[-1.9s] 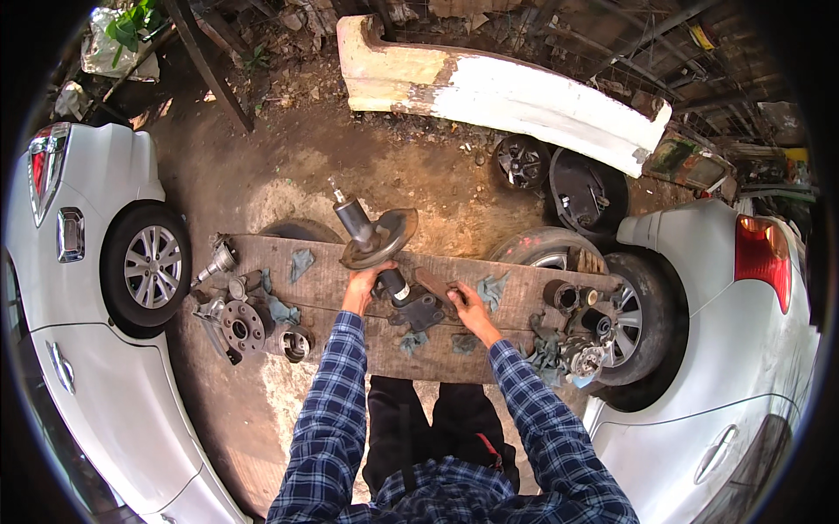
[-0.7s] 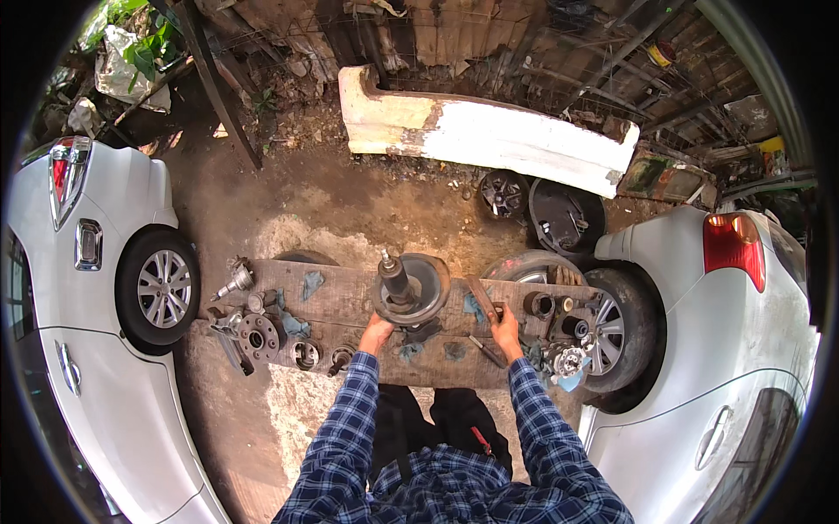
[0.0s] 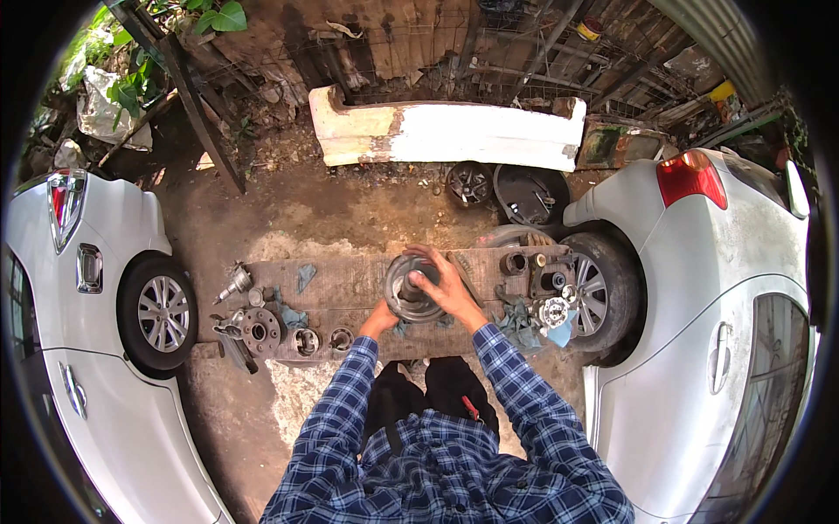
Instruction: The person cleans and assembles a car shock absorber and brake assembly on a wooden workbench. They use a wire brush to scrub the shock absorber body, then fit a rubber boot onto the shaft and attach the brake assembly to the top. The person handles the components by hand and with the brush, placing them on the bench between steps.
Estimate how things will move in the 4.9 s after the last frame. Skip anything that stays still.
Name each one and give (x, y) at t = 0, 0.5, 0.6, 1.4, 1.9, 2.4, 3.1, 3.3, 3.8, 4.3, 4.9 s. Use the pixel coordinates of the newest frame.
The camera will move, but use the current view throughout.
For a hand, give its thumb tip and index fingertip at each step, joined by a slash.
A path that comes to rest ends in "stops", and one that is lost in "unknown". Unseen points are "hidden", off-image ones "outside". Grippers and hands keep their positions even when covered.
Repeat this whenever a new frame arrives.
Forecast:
black shock absorber strut: (412, 287) (420, 299) (427, 297) (460, 290) (465, 303) (463, 289) (448, 249) (450, 254) stops
wooden-handled wire brush: (467, 278) (467, 278) (467, 278) (467, 278) (467, 278) (467, 278) (467, 278) (467, 278) (467, 278) (467, 278) (459, 296)
left hand: (415, 308)/(411, 286) (392, 315)/(391, 304) (385, 319)/(386, 312) (400, 307)/(394, 309) (401, 307)/(402, 307) (386, 292)/(387, 288) (380, 254)/(373, 251) (384, 260)/(375, 260) (385, 268)/(378, 269) (451, 291)/(451, 273) (447, 305)/(451, 289)
right hand: (412, 273)/(412, 253) (413, 271)/(411, 272) (425, 270)/(421, 270) (495, 262)/(485, 265) (511, 285)/(501, 282) (531, 275)/(523, 272) (501, 232)/(498, 231) (503, 233)/(499, 234) (500, 241)/(510, 244) (499, 242)/(506, 246) (498, 236)/(500, 239)

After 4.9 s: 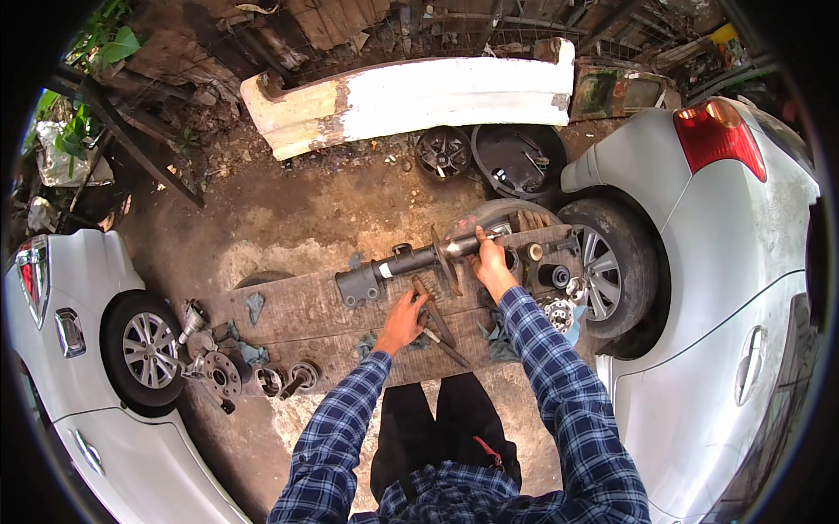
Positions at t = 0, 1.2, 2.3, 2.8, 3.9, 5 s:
black shock absorber strut: (421, 259) (425, 281) (409, 282) stops
left hand: (424, 316)/(426, 296) (358, 280)/(342, 280) (335, 289)/(327, 301) (334, 289)/(325, 294) (337, 309)/(327, 299) (288, 400)/(285, 391)
right hand: (478, 224)/(481, 225) (480, 267)/(485, 267) (458, 259)/(475, 256) (459, 263)/(478, 261) (460, 290)/(462, 285) (346, 369)/(341, 358)

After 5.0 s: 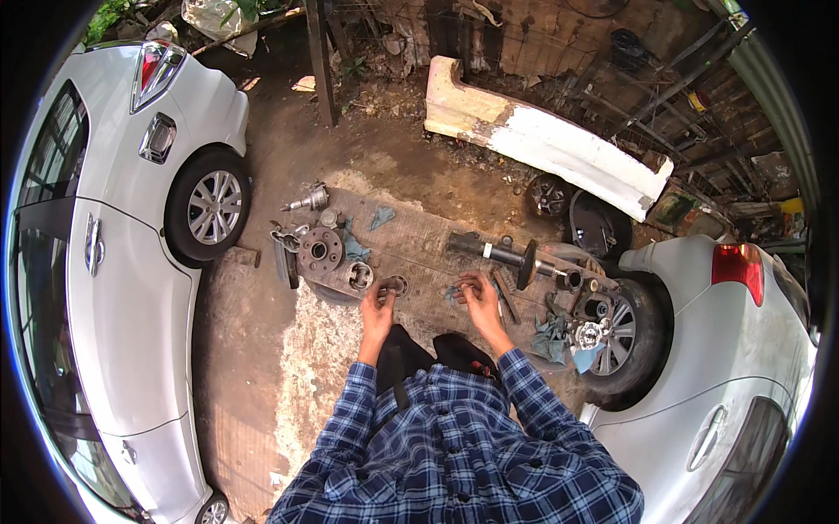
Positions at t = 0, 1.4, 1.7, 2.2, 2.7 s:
steel shaft with helical gear: (392, 287) (409, 276) (436, 251) (467, 250) (472, 239)
left hand: (392, 291)/(393, 283) (380, 265)/(383, 262) (393, 234)/(423, 233) (477, 266)/(454, 203) (479, 248)/(486, 221)
right hand: (464, 285)/(462, 276) (422, 271)/(422, 270) (513, 264)/(496, 262) (516, 276)/(506, 269) (509, 268)/(499, 260)

